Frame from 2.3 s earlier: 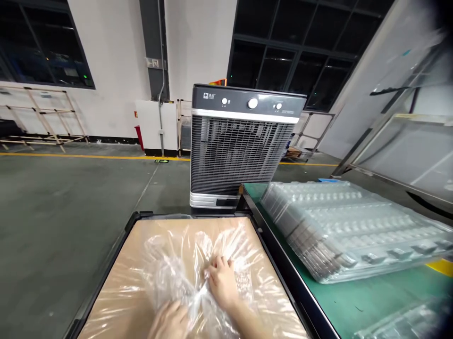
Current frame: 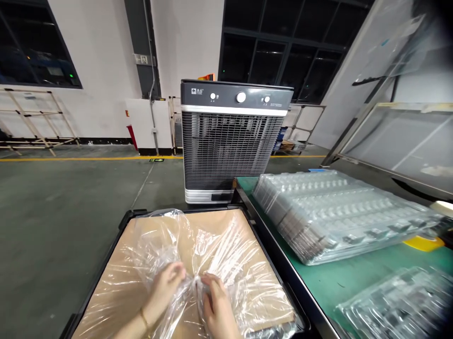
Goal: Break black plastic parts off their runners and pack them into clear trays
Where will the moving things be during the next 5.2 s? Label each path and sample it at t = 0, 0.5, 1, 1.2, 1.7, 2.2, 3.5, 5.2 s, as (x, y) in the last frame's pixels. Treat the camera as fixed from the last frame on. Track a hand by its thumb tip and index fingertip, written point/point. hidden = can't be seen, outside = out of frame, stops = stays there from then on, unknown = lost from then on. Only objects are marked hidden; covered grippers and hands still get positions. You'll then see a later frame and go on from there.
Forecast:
large clear plastic liner bag: (195, 278) (198, 277) (191, 285) (184, 310) (183, 294) (183, 287) (179, 274) (186, 281)
left hand: (186, 273)/(187, 268) (207, 221)/(211, 223) (158, 209)/(171, 204) (177, 232)/(185, 228) (186, 254)/(192, 261) (155, 260)/(159, 266) (176, 243)/(175, 252) (181, 294)/(186, 295)

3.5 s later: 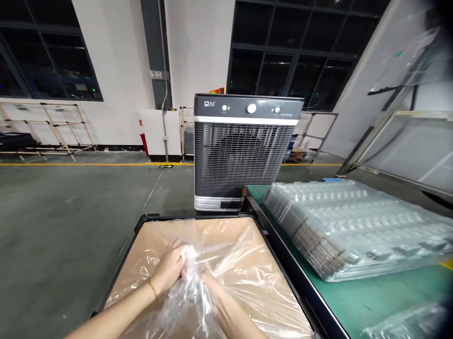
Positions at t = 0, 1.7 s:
large clear plastic liner bag: (195, 278) (201, 286)
left hand: (191, 247)/(190, 257) (197, 298)/(202, 300)
right hand: (189, 260)/(184, 269) (207, 301)/(212, 326)

